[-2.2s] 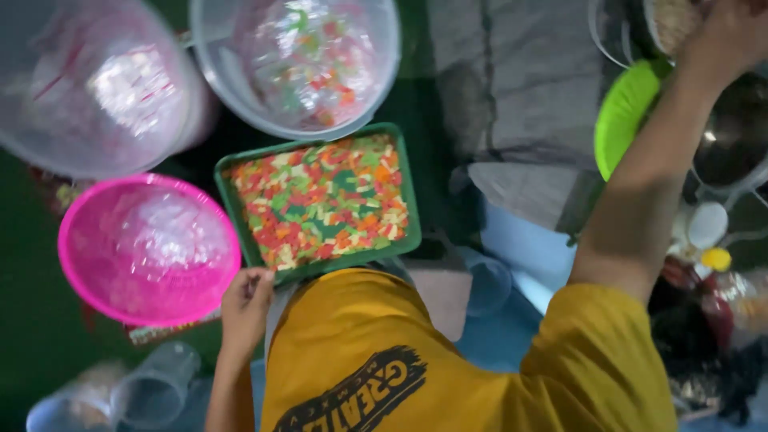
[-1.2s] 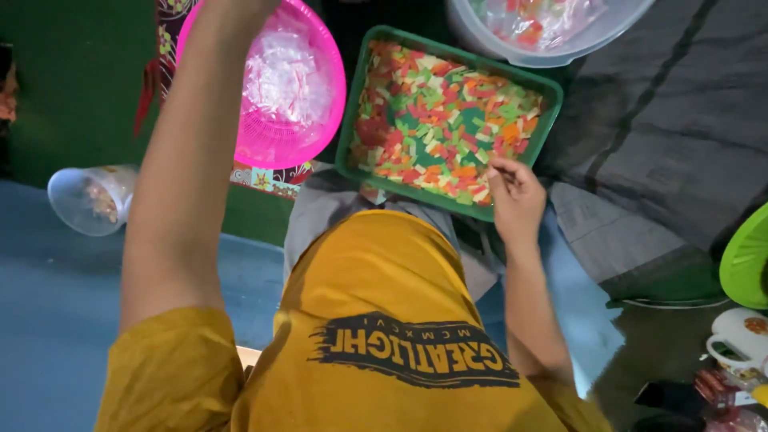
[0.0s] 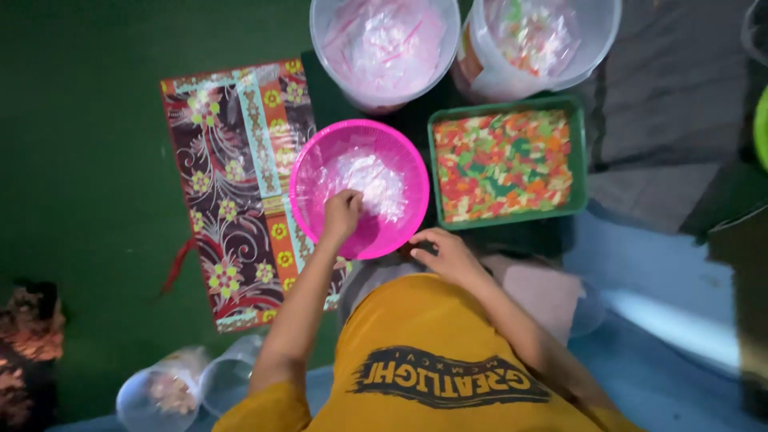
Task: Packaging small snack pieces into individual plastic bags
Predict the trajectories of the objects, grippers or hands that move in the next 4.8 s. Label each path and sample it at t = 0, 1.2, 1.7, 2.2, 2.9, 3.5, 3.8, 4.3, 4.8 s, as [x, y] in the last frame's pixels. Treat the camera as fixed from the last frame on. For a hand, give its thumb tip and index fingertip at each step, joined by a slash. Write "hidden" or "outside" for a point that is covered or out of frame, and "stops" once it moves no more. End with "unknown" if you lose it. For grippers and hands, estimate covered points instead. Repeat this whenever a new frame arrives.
small clear plastic zip bag: hidden [414, 225] [406, 206] [437, 205] [466, 170] [464, 187] [465, 197] [499, 153] hidden
left hand: [360, 195]/[362, 197] [409, 243]/[417, 235] [406, 209]/[404, 209] [430, 212]/[429, 210] [457, 180]/[457, 165] [462, 190]/[466, 165] [456, 199]/[460, 194] [431, 187]/[419, 174] [358, 200]/[352, 187]
right hand: [414, 254]/[409, 242] [423, 232]/[424, 228] [466, 187]/[461, 180] [458, 170]/[460, 162] [477, 173]/[477, 162] [462, 195]/[466, 181] [471, 198]/[474, 192] [521, 144]/[516, 144] [496, 185]/[493, 182]

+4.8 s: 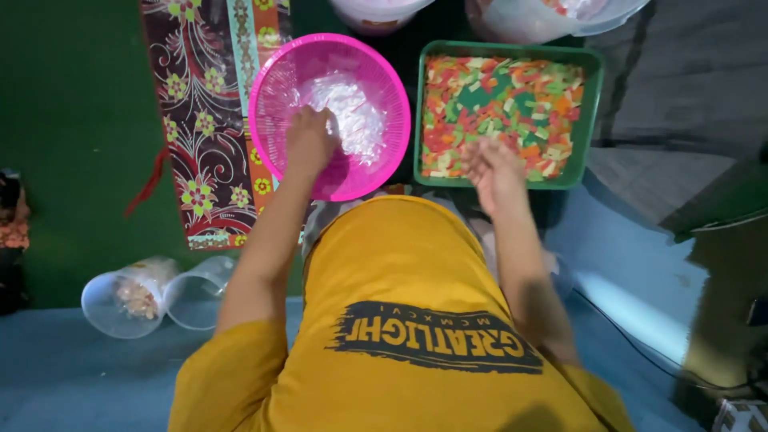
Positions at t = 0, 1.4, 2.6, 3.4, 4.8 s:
small clear plastic zip bag: hidden [413, 167] [408, 163] [425, 160] [425, 139]
left hand: [333, 136]/[328, 120] [413, 180]/[408, 177] [410, 166]/[410, 163] [414, 185]/[422, 173] [422, 142]/[421, 138]
right hand: [484, 145]/[481, 141] [422, 158]/[421, 151] [409, 167]/[416, 163] [437, 165]/[437, 169] [439, 144]/[444, 136]

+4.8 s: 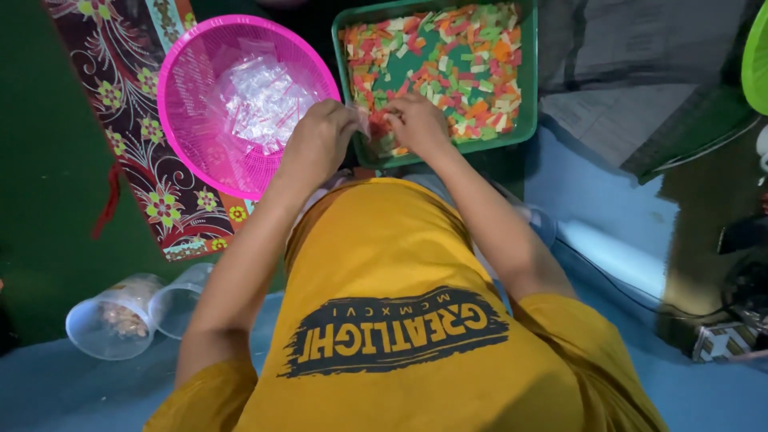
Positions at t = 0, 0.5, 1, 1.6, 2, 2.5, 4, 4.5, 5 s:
small clear plastic zip bag: [361, 121] [378, 122] [383, 133] [361, 143] [374, 104] hidden hidden hidden hidden
small clear plastic zip bag: hidden hidden hidden hidden hidden hidden [314, 150] [340, 152] [337, 154]
left hand: [359, 125]/[357, 121] [375, 127]/[367, 110] [385, 134]/[375, 116] [352, 154]/[361, 148] [304, 126]/[293, 106] [276, 136]/[278, 141] [306, 157]/[306, 155] [345, 152]/[340, 154] [329, 151]/[324, 153]
right hand: [384, 121]/[388, 112] [387, 124]/[389, 107] [386, 141]/[394, 121] [365, 153]/[367, 149] [395, 98]/[394, 91] [375, 98]/[377, 97] [315, 144]/[322, 126] [345, 143]/[344, 138] [346, 153]/[347, 150]

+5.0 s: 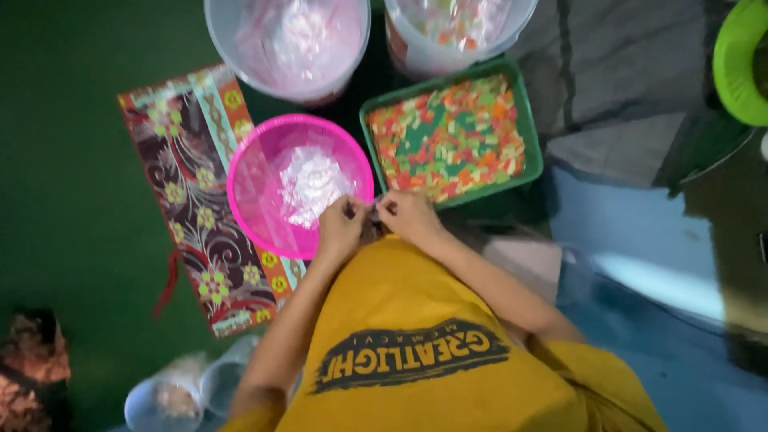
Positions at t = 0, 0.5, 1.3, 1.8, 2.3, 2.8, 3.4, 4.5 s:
small clear plastic zip bag: [372, 210] [381, 226] [369, 191] [399, 170] [401, 174] [400, 185] [402, 204] hidden
left hand: [366, 208]/[361, 210] [367, 245]/[377, 230] [367, 195]/[364, 194] [398, 177]/[392, 160] [398, 182]/[393, 161] [402, 190]/[400, 161] [396, 205]/[402, 202] [399, 194]/[397, 183]
right hand: [380, 208]/[380, 206] [386, 223]/[386, 220] [400, 174]/[399, 165] [407, 168]/[411, 154] [411, 183]/[416, 167] [402, 196]/[407, 177] [406, 203]/[406, 199] [432, 158]/[430, 159]

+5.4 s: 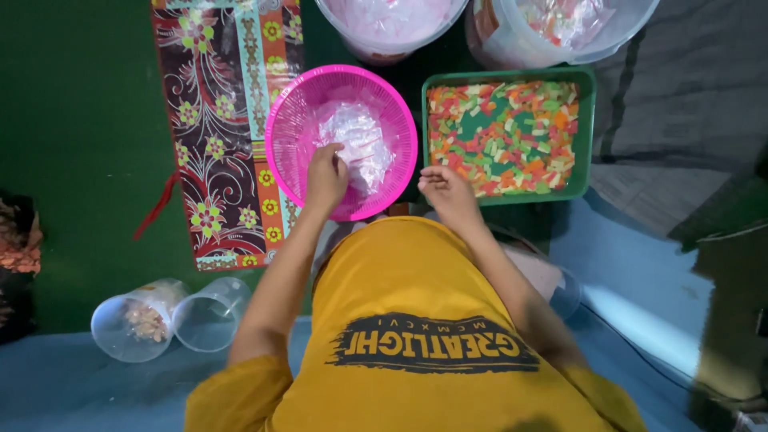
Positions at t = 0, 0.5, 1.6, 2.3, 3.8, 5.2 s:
small clear plastic zip bag: [342, 157] [383, 193] [434, 181] [406, 178] [455, 153] [460, 161]
left hand: [338, 162]/[341, 147] [373, 190]/[372, 187] [429, 199]/[434, 189] [397, 183]/[397, 183] [454, 164]/[451, 140] [444, 174]/[455, 144]
right hand: [419, 185]/[424, 169] [396, 192]/[394, 180] [441, 184]/[440, 187] [438, 167]/[451, 135] [465, 161]/[470, 151] [475, 167]/[473, 164]

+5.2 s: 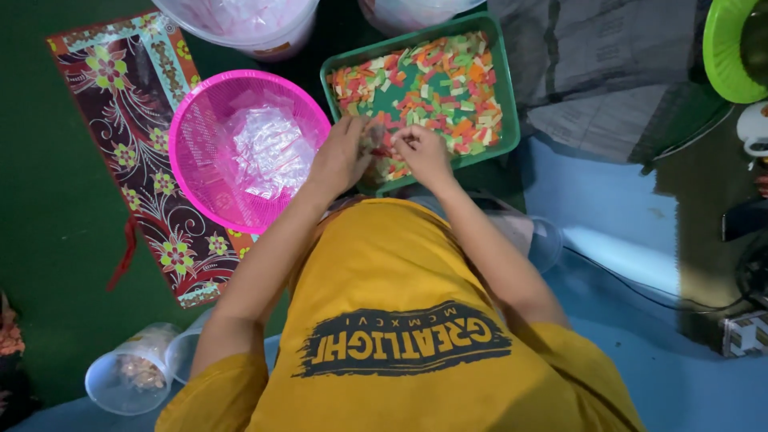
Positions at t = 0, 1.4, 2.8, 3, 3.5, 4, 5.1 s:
small clear plastic zip bag: [380, 139] [374, 159] [355, 156] [399, 7] hidden hidden hidden
small clear plastic zip bag: hidden hidden hidden hidden hidden [280, 169] [351, 154]
left hand: [370, 157]/[369, 123] [372, 154]/[369, 150] [345, 165]/[328, 140] [297, 169]/[274, 140] [286, 168]/[285, 168] [279, 169]/[277, 159] [290, 173]/[263, 154]
right hand: [397, 142]/[394, 139] [384, 159]/[375, 156] [367, 131]/[361, 143] [440, 28]/[441, 32] [370, 160]/[368, 157] [335, 175]/[339, 155] [344, 154]/[345, 144]

